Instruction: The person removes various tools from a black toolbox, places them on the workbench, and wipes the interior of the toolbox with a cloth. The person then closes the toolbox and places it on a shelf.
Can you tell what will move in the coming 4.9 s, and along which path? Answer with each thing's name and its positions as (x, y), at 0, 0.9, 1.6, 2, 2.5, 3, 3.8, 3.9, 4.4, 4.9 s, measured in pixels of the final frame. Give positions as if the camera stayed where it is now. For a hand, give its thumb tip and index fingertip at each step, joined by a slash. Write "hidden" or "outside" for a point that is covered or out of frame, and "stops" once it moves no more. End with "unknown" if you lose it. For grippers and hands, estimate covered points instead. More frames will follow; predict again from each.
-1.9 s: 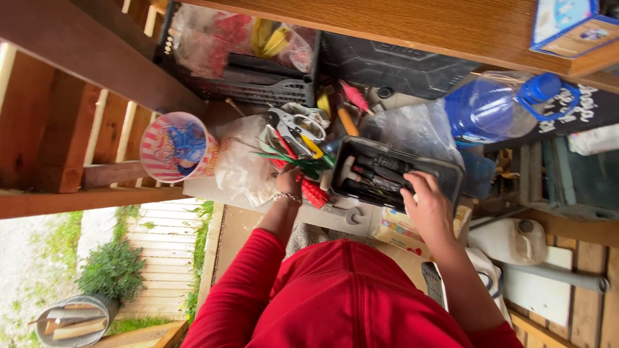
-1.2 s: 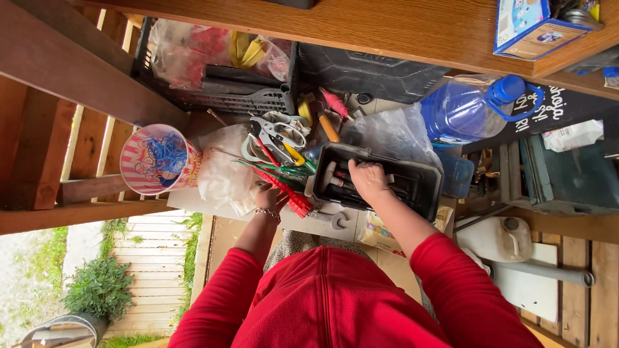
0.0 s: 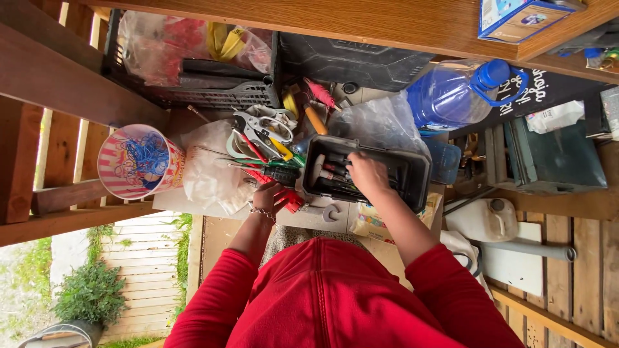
white T-handle wrench: (320, 169) (302, 210) (265, 170) (266, 170) hidden hidden (270, 168) (271, 168) (270, 174) (270, 174)
left hand: (281, 182)/(275, 181) (295, 202)/(299, 185) (263, 169)/(245, 166) (262, 172)/(248, 163) (270, 166)/(274, 162) (264, 155)/(259, 150) (281, 181)/(274, 168) (293, 181)/(288, 167) (308, 188)/(308, 180) (366, 193)/(364, 184)
right hand: (346, 169)/(348, 161) (325, 213)/(309, 194) (365, 177)/(366, 164) (360, 176)/(364, 164) (284, 179)/(268, 170) (382, 174)/(382, 165) (368, 196)/(373, 187) (367, 197)/(372, 186) (344, 183)/(342, 179) (362, 156)/(363, 150)

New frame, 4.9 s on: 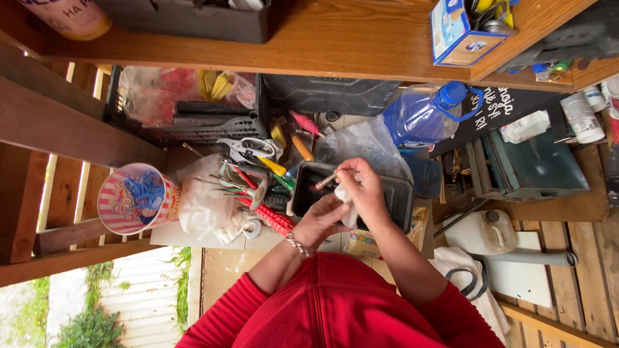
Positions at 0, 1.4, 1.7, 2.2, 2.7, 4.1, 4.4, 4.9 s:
crumpled soiled white wipe: (344, 198) (338, 199) (343, 190) (353, 204) (349, 196) (254, 231) stops
short metal bit: (326, 181) (383, 174) (355, 186) hidden hidden hidden hidden hidden
left hand: (346, 206)/(347, 199) (336, 192)/(333, 207) (340, 180)/(351, 192) (351, 194)/(361, 196) (339, 183)/(349, 192) (247, 213)/(250, 216) (257, 208)/(251, 213) (252, 211)/(249, 214)
right hand: (339, 172)/(339, 167) (403, 162)/(403, 156) (359, 181)/(360, 173) (356, 186)/(359, 185) (364, 192)/(369, 194) (453, 43)/(455, 58) (370, 199)/(373, 202) (379, 211)/(378, 208)

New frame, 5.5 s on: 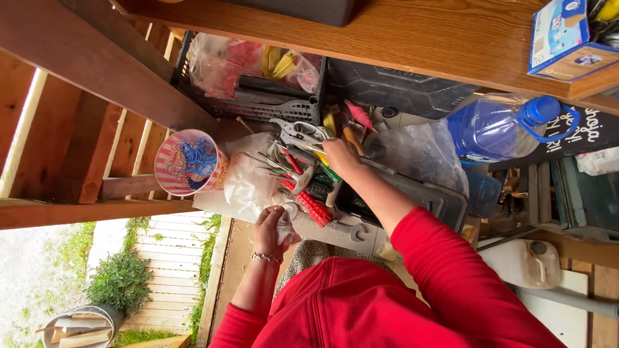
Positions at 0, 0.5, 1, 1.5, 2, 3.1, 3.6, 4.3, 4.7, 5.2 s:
crumpled soiled white wipe: (284, 225) (276, 207) (297, 216) (282, 224) (285, 218) hidden hidden hidden (282, 218) (297, 223)
pair of black and red screwdrivers: (372, 185) (372, 185) (372, 185) (361, 179) (294, 151) (292, 155) (282, 159) stops
metal ratchet with black grip: hidden hidden hidden hidden hidden (392, 204) (392, 204) (326, 164) (292, 143) (293, 143)
thin blue-handled tool: hidden hidden hidden hidden hidden hidden hidden (324, 133) (330, 143) (337, 153)
left hand: (282, 208)/(283, 210) (267, 189)/(272, 196) (292, 194)/(290, 200) (276, 205)/(276, 209) (279, 202)/(283, 195) (285, 182)/(282, 158) (281, 167)/(275, 150) (276, 198)/(262, 187) (279, 202)/(276, 194) (298, 206)/(302, 204)
right hand: (327, 157)/(327, 154) (399, 189)/(402, 189) (394, 196)/(392, 190) (392, 195)/(393, 196) (334, 168)/(334, 171) (422, 215)/(424, 205) (434, 211)/(429, 206) (337, 141)/(340, 134) (330, 149)/(330, 150) (367, 208)/(370, 200)

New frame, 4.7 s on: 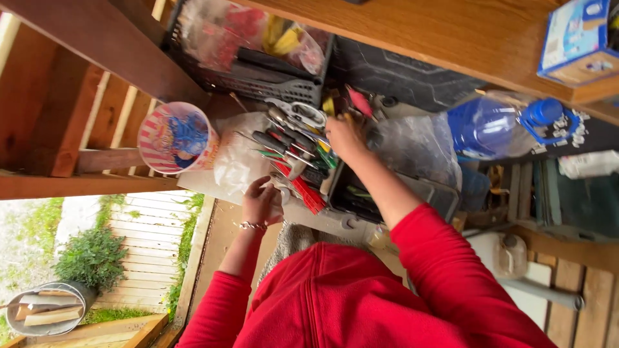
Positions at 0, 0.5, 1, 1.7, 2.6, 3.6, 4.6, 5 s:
crumpled soiled white wipe: (275, 203) (291, 209) (320, 224) (321, 218) (324, 218) (312, 214) (319, 212) (327, 203)
green and black long tools: (363, 193) (363, 193) (385, 196) (410, 199) (446, 148) (415, 140) stops
small thin red-tipped screwdriver: hidden hidden hidden hidden (402, 189) (398, 190) (420, 161) (420, 161)
left hand: (272, 186)/(269, 178) (293, 192)/(296, 190) (328, 200)/(326, 198) (329, 197)/(326, 194) (331, 194)/(329, 191) (321, 191)/(316, 190) (307, 196)/(311, 193) (321, 191)/(320, 182)
right hand: (329, 135)/(330, 136) (361, 198)/(365, 189) (349, 198)/(352, 187) (365, 198)/(363, 194) (383, 147)/(392, 132) (413, 193)/(416, 190) (377, 204)/(376, 200) (386, 190)/(385, 184)

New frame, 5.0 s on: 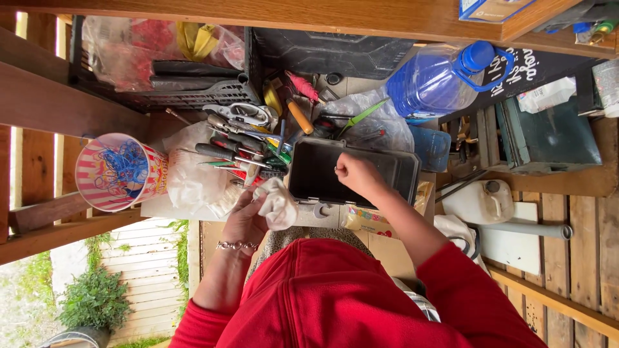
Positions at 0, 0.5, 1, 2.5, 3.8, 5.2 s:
crumpled soiled white wipe: (277, 204) (329, 176) (334, 165) (278, 210) (276, 194) (322, 247)
thin drill bit: (339, 168) (335, 155) (415, 129) outside hidden hidden
left hand: (265, 194)/(265, 185) (339, 164)/(338, 163) (335, 159)/(335, 151) (277, 195)/(276, 190) (271, 180)/(271, 180) (313, 231)/(312, 230)
right hand: (340, 173)/(339, 168) (337, 161)/(338, 150) (429, 130)/(433, 121) outside (369, 219)/(370, 220) (446, 211)/(448, 209)

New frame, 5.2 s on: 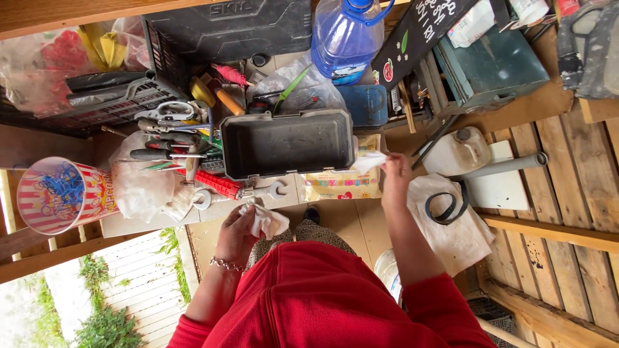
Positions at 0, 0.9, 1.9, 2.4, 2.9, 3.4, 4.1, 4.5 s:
black plastic toolbox: (287, 144) (287, 144) (287, 144) (287, 144) (287, 144) (298, 146) (319, 147) (333, 152)
clean white wipe: (368, 161) (302, 201) (263, 191) (271, 187) (303, 169) (296, 141) (303, 138) (301, 139)
left hand: (252, 208)/(254, 208) (269, 191)/(282, 183) (264, 195)/(266, 189) (264, 197)/(262, 181) (235, 168)/(225, 172) (254, 178)/(261, 181) (284, 190)/(271, 172) (291, 195)/(279, 176)
right hand: (386, 159)/(387, 156) (318, 173)/(316, 169) (297, 198)/(298, 177) (277, 196)/(269, 172) (305, 165)/(307, 157) (295, 147)/(309, 134) (302, 137)/(315, 131) (299, 133)/(305, 131)

